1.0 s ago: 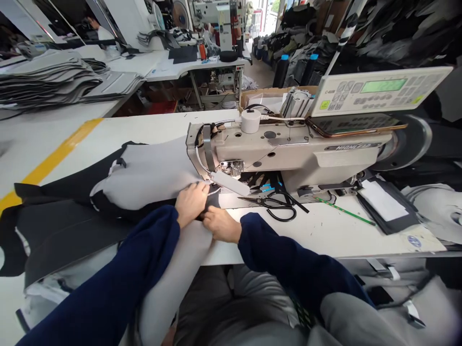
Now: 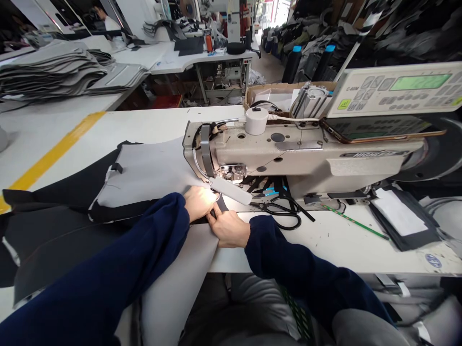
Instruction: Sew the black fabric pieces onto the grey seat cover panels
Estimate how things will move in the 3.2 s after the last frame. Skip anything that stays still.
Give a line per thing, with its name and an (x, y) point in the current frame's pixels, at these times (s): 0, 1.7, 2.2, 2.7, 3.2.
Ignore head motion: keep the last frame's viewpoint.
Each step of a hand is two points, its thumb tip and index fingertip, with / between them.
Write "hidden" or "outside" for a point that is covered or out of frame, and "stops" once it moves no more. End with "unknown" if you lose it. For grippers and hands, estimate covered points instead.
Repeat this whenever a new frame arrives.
left hand: (212, 200)/(212, 200) (204, 213)/(210, 206) (211, 209)/(213, 205) (209, 204)/(213, 206) unknown
right hand: (216, 236)/(209, 214) (212, 236)/(207, 219) (210, 237)/(206, 221) (207, 231)/(203, 216) (203, 231)/(202, 219)

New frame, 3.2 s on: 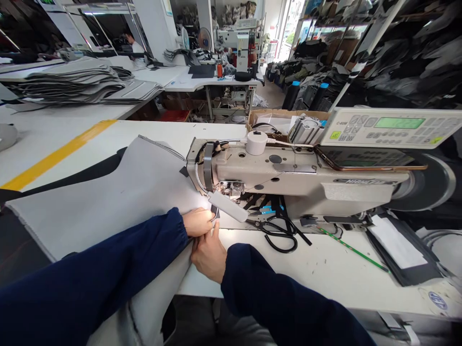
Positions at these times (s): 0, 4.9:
grey and black seat cover: (137, 202) (22, 156)

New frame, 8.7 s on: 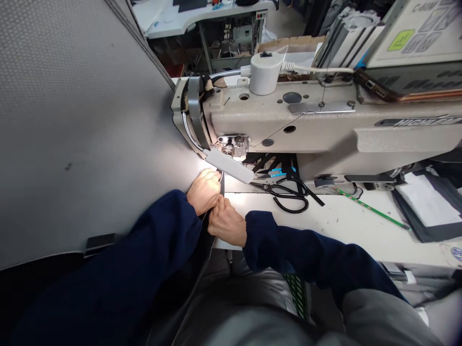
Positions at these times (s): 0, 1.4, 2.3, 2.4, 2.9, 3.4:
grey and black seat cover: (105, 168) (101, 182) (103, 162) (101, 161) (105, 159) (108, 160)
left hand: (218, 190)/(216, 190) (210, 211)/(216, 214) unknown
right hand: (214, 216)/(216, 211) (187, 259)/(192, 260) (194, 209)/(193, 210) (193, 208)/(193, 209) (191, 247)/(193, 245) (198, 230)/(200, 229)

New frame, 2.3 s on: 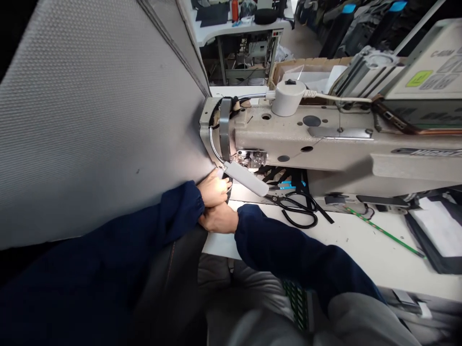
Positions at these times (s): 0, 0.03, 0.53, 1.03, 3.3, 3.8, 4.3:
grey and black seat cover: (126, 163) (126, 163) (129, 161) (131, 162) (136, 143) (142, 152) (140, 151)
right hand: (203, 215)/(201, 215) (203, 213)/(201, 214) (198, 252)/(199, 251) (205, 236)/(207, 235) unknown

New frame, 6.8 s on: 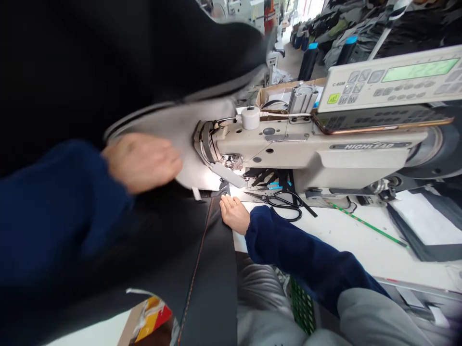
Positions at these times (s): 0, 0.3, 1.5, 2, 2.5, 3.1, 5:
grey and black seat cover: (148, 192) (143, 185) (153, 179) (154, 180) (151, 182) (154, 184) (152, 191)
left hand: (164, 167)/(160, 178) (140, 228)/(147, 236) (213, 194)/(219, 192) (218, 192)/(222, 193) (220, 191)/(223, 191) (221, 190)/(223, 192) (213, 209)/(208, 214)
right hand: (223, 208)/(220, 202) (225, 207)/(222, 199) (226, 204)/(223, 202) (227, 203)/(224, 200) (229, 195)/(225, 193) (229, 200)/(222, 195) (218, 218)/(217, 214)

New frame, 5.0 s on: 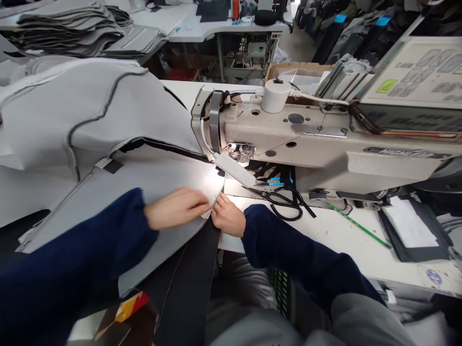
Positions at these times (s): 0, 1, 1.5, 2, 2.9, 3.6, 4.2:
grey and black seat cover: (126, 178) (131, 178) (128, 178) (122, 182) (118, 196) (116, 198) (118, 206)
left hand: (208, 206)/(201, 210) (218, 189)/(219, 185) (218, 186)/(219, 187) (218, 184)/(218, 188) (220, 218)/(218, 208) (221, 179)/(220, 184) (218, 175)/(219, 181)
right hand: (211, 213)/(210, 208) (217, 209)/(214, 200) (213, 249)/(206, 235) (206, 246)/(200, 232) (208, 249)/(201, 241) (219, 248)/(214, 241) (283, 213)/(277, 202)

